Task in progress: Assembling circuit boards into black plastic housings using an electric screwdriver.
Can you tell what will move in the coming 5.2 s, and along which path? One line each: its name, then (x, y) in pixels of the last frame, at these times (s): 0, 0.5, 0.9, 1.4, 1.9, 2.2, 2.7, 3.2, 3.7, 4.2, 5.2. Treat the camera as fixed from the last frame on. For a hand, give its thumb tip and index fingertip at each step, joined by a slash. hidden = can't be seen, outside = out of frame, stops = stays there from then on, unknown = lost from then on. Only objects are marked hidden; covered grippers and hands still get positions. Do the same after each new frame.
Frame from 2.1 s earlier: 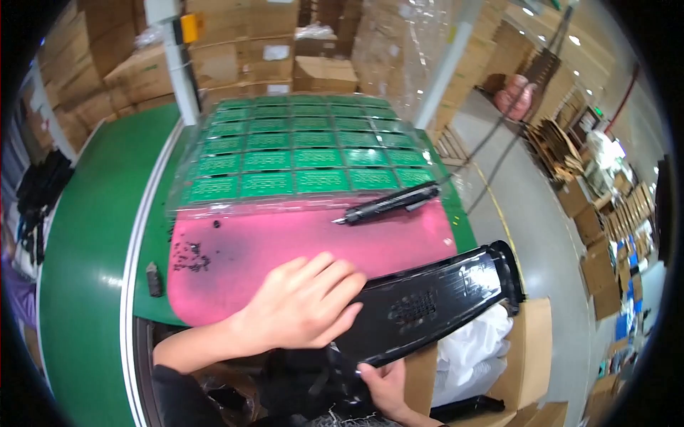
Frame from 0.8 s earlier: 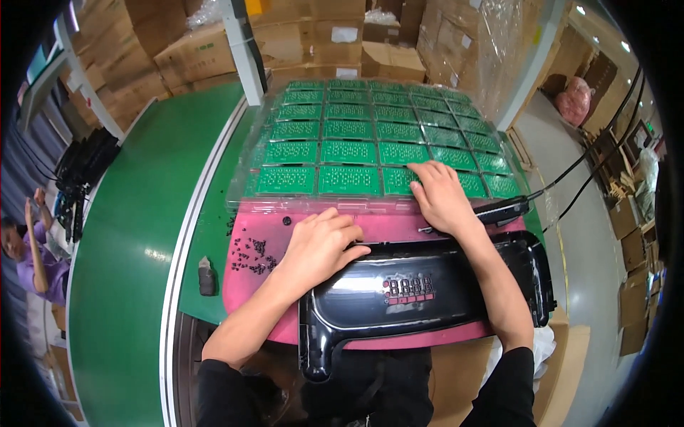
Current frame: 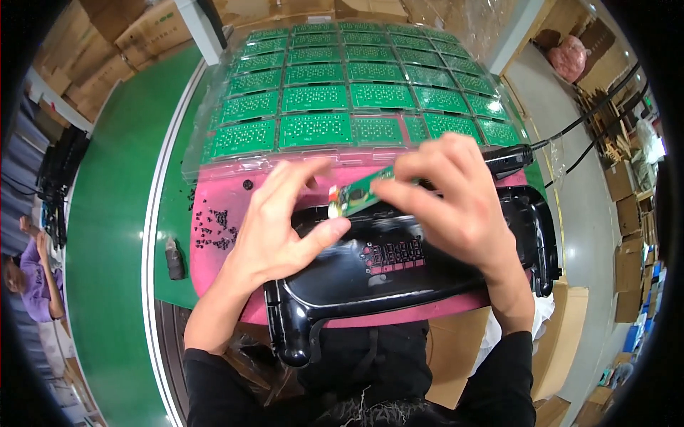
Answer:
green circuit board: (369, 190) (408, 219) (402, 228) (406, 256) (401, 311) (392, 279) (397, 275) (393, 248) (391, 249) (403, 247) (391, 247)
left hand: (345, 217)/(325, 159) (361, 260)/(363, 188) (361, 260)/(363, 195) (359, 280)/(381, 218) (358, 317)/(392, 275) (353, 296)/(379, 248) (355, 295)/(380, 241) (355, 282)/(368, 229) (350, 283)/(363, 231) (340, 278)/(354, 222) (342, 278)/(355, 223)
right hand: (409, 202)/(387, 184) outside/(375, 417) (394, 337)/(363, 334) (452, 242)/(452, 228) (444, 299)/(439, 287) (433, 322)/(448, 253) (432, 305)/(443, 251) (429, 272)/(433, 225) (427, 271)/(429, 226) (429, 261)/(440, 208) (496, 251)/(504, 218)

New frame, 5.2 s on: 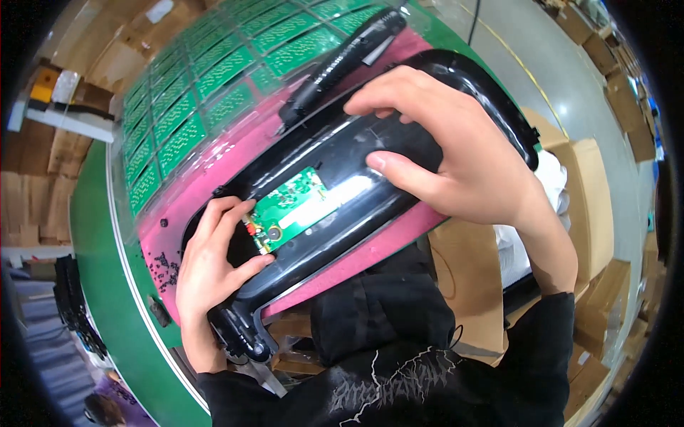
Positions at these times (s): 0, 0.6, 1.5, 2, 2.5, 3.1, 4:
left hand: (268, 261)/(249, 205) (273, 259)/(251, 205) (249, 239)/(236, 213) (181, 205)/(173, 200) (185, 211)/(177, 212) (186, 361)/(181, 324) (148, 232)/(145, 216)
right hand: (388, 155)/(361, 109) (359, 209)/(320, 152) (358, 163)/(343, 114) (408, 223)/(398, 207) (382, 240)/(375, 224) (390, 132)/(381, 112) (395, 147)/(389, 123)

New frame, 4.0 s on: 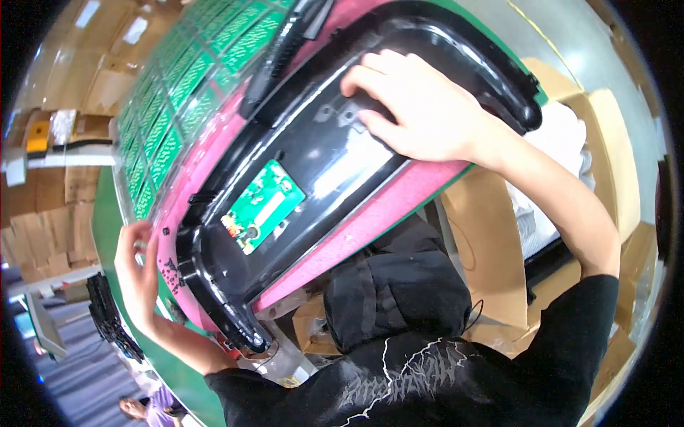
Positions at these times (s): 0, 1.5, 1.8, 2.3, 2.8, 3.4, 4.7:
black electric screwdriver: (283, 51) (228, 48) (216, 53) (146, 185) (100, 326) (99, 297) (166, 128)
left hand: (154, 240)/(149, 226) (194, 258)/(187, 248) (190, 254)/(188, 255) (181, 231)/(177, 224) (244, 259)/(230, 250) (238, 248)/(216, 240) (259, 246)/(252, 240)
right hand: (367, 115)/(357, 91) (189, 45)/(197, 10) (180, 34)/(182, 26) unknown

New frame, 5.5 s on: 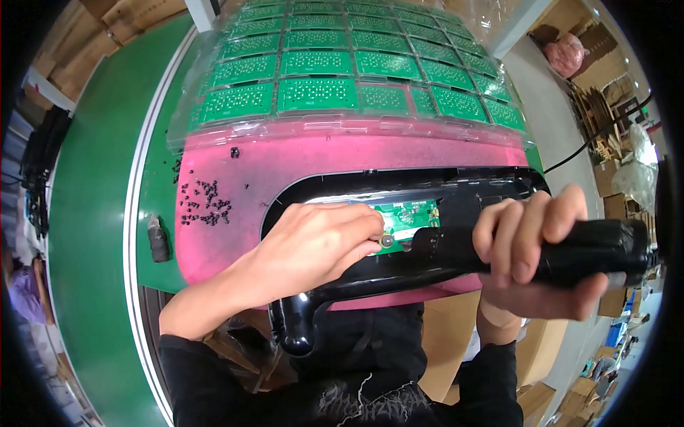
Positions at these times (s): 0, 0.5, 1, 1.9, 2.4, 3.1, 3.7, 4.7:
black electric screwdriver: (529, 251) (512, 251) (482, 201) (455, 165) (491, 231) (499, 255) (468, 256) (478, 247)
left hand: (371, 248)/(369, 236) (368, 245)/(367, 235) (351, 217)/(354, 208) (354, 224)/(355, 214) (362, 231)/(355, 217) (335, 191)/(339, 174) (250, 183)/(249, 181) (353, 230)/(348, 217)
right hand: (607, 296)/(557, 228) (608, 308)/(548, 221) (525, 211)/(455, 167) (478, 197)/(410, 148) (573, 269)/(491, 198) (566, 331)/(502, 228) (491, 319)/(442, 225) (414, 314)/(412, 239)

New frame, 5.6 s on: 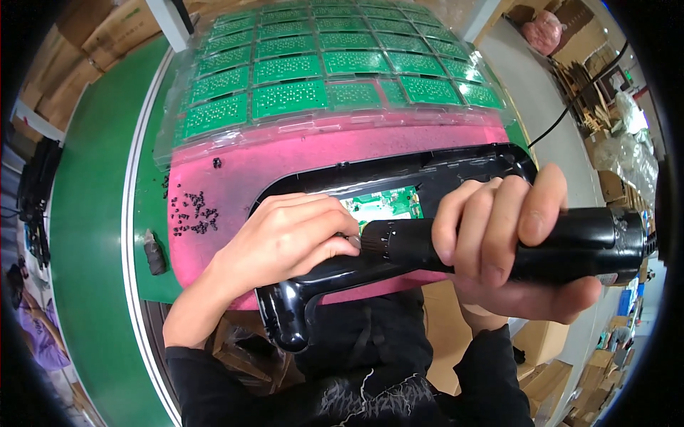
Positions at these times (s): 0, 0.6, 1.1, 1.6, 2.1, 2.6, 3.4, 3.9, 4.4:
black plastic housing: (393, 219) (393, 219) (393, 219) (399, 219) (427, 222) (56, 216) hidden hidden hidden
green circuit board: (383, 210) (383, 210) (383, 210) (382, 221) (394, 229) (78, 244) hidden hidden hidden
black electric screwdriver: (502, 244) (518, 194) (503, 188) (458, 119) stops
black plastic housing: hidden hidden hidden hidden hidden hidden (504, 359) (482, 356) (508, 346)
white foam wrapping: (529, 277) (529, 277) (529, 277) (529, 277) (529, 277) (529, 277) (508, 281) stops
left hand: (354, 253)/(347, 230) (342, 241)/(346, 221) (337, 227)/(342, 213) (307, 197)/(305, 174) (302, 218)/(302, 202) (104, 312)/(99, 293) (123, 171)/(114, 162) unknown
right hand: (600, 320)/(536, 225) (568, 202)/(506, 170) (511, 217)/(462, 169) (524, 128)/(514, 124) (540, 358)/(560, 352) (535, 400)/(563, 382) (506, 304)/(514, 302) (447, 358)/(451, 367) (509, 357)/(502, 361)

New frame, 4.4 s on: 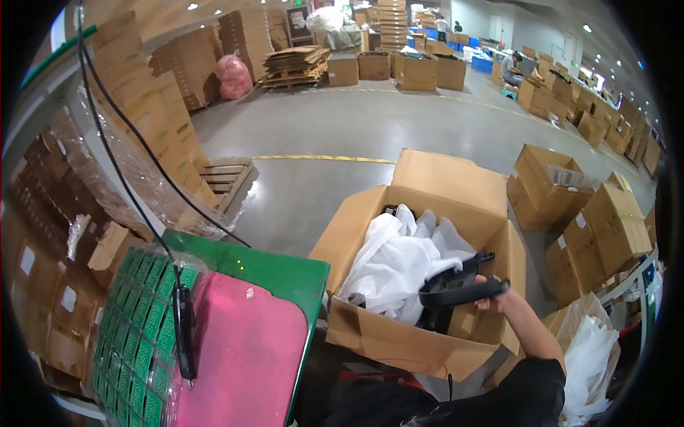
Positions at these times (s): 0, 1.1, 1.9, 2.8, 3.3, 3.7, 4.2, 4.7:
black plastic housing: (454, 288) (245, 393) (249, 392) (260, 383) stops
green circuit board: (174, 321) (174, 321) (175, 315) outside (247, 415) (239, 407) stops
left hand: outside (210, 421)/outside (203, 418)/(194, 414) outside outside/(217, 421) outside/(219, 418) stops
right hand: (474, 278)/(474, 289) (287, 417)/(285, 415) (166, 311)/(162, 307) (258, 403)/(253, 394) (276, 401)/(239, 383) (266, 393)/(233, 378) (265, 389)/(233, 377) (273, 383)/(231, 368)

